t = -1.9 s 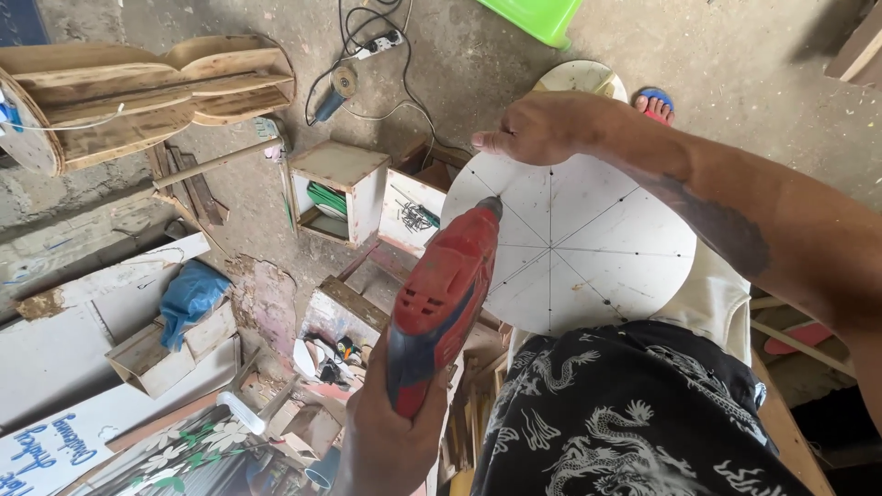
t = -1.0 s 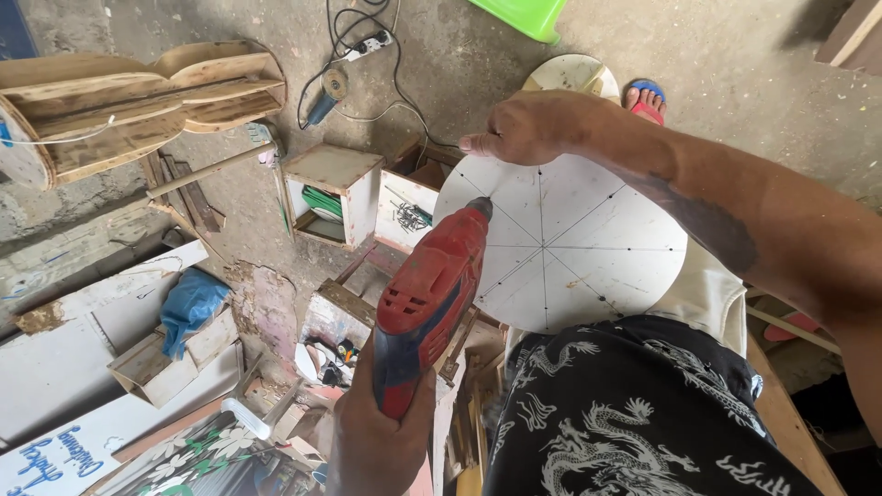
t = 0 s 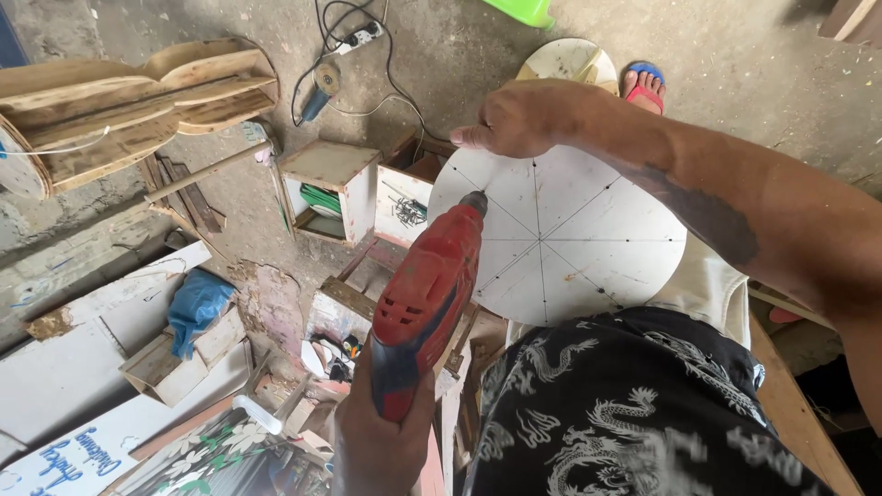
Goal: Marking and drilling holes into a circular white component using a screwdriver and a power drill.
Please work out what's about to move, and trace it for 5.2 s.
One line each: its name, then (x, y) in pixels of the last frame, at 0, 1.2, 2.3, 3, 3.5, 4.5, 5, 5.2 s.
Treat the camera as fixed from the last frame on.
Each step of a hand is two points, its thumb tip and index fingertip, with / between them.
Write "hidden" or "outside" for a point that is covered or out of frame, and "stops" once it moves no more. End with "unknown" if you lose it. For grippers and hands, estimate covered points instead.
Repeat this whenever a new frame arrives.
red power drill: (425, 300) (391, 336) (376, 307) (376, 305) (379, 296) (396, 274) (393, 284) (398, 278)
left hand: (431, 378)/(379, 338) (396, 424)/(355, 397) (381, 396)/(342, 350) (382, 391)/(347, 348) (383, 382)/(340, 335) (401, 359)/(348, 306) (403, 368)/(338, 322) (405, 360)/(349, 311)

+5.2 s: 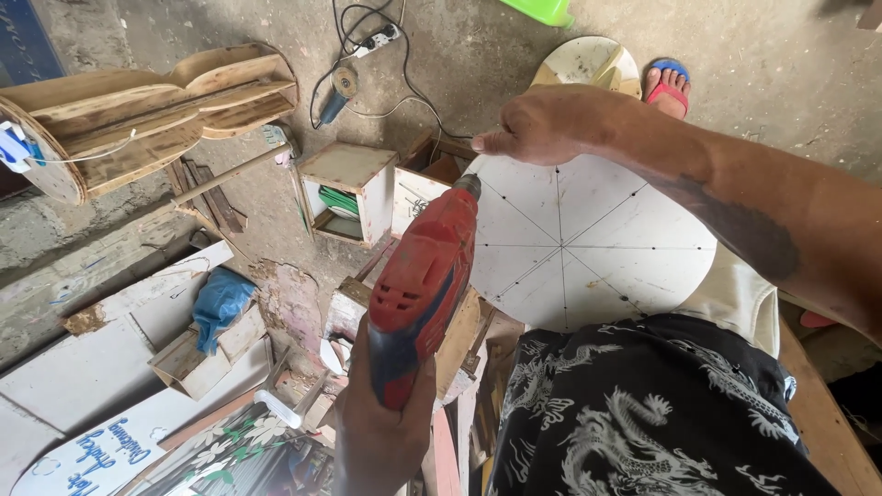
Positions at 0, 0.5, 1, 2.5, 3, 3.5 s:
red power drill: (420, 282) (432, 278) (422, 276) (422, 277) (427, 275) (307, 395)
left hand: (427, 365)/(371, 315) (437, 361)/(376, 308) (427, 358)/(370, 308) (425, 364)/(365, 304) (428, 361)/(369, 298) (352, 459)/(337, 449)

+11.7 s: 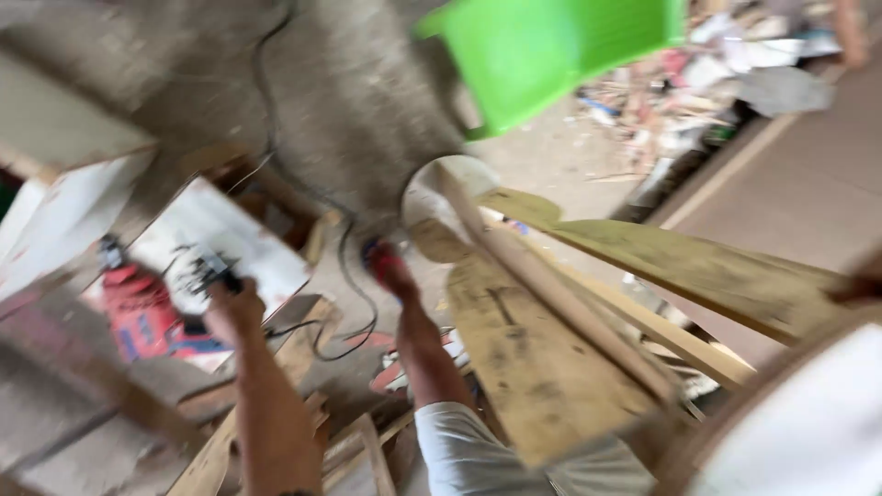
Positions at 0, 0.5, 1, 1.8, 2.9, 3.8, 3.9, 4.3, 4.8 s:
wooden stand with round white top: hidden outside (863, 485) (778, 443) (802, 461) (765, 440) (773, 443) stops
screwdriver with green and black handle: (218, 273) (311, 494) outside outside outside outside outside outside outside
left hand: (245, 279)/(231, 289) (355, 487)/(370, 485) outside outside outside outside outside outside outside

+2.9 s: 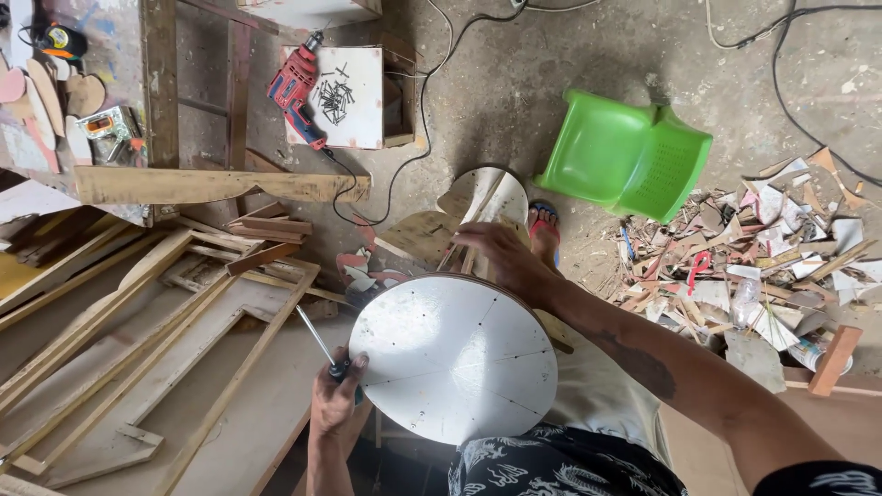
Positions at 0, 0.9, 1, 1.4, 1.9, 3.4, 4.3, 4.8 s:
wooden stand with round white top: (453, 358) (454, 353) (454, 353) (451, 352) (455, 356) (455, 352) (447, 342) (456, 336)
screwdriver with green and black handle: (331, 360) (332, 356) (332, 356) (331, 348) (334, 351) (426, 287) (407, 283) (420, 296)
left hand: (362, 359)/(367, 358) (367, 352)/(372, 356) (363, 351)/(368, 358) (359, 352)/(366, 356) (359, 354)/(368, 353) (463, 280)/(460, 298) (463, 276)/(462, 294) (476, 287)/(471, 302)
right hand: (482, 269)/(457, 246) (503, 310)/(447, 268) (502, 313)/(455, 269) (489, 289)/(473, 280) (493, 278)/(474, 278) (495, 286)/(483, 276) (495, 280)/(485, 276) (490, 263)/(469, 270)

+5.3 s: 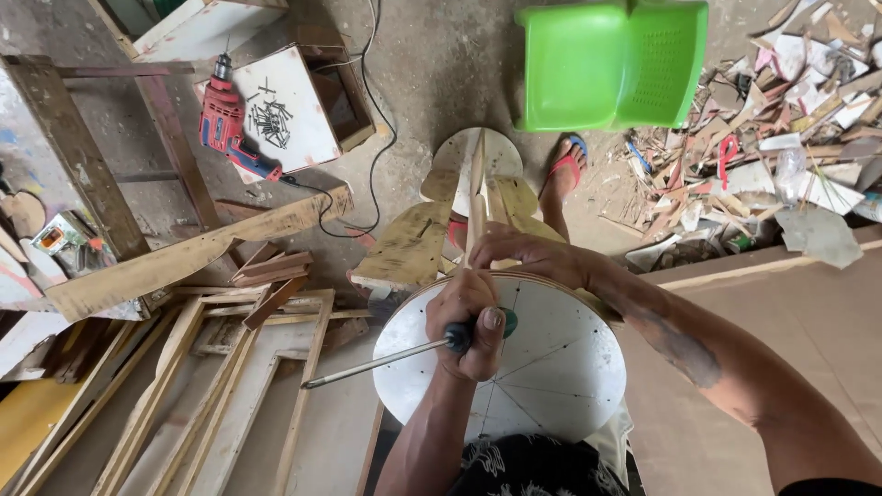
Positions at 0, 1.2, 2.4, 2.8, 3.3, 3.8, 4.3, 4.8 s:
wooden stand with round white top: (500, 355) (501, 350) (516, 350) (503, 338) (495, 346) (494, 349) (489, 373) (489, 373)
screwdriver with green and black handle: (425, 347) (421, 339) (415, 280) (436, 285) (532, 396) (452, 398) (396, 412) (406, 395)
left hand: (492, 311)/(496, 326) (487, 304)/(495, 315) (459, 268)/(462, 253) (461, 295)/(456, 308) (519, 408)/(513, 382) (472, 411)/(482, 388) (437, 413)/(445, 404) (439, 408)/(444, 390)
right hand: (499, 272)/(479, 284) (525, 264)/(508, 278) (516, 261)/(504, 276) (508, 264)/(502, 275) (488, 251)/(471, 261) (453, 255)/(474, 266) (508, 332)/(521, 329) (509, 364)/(506, 344)

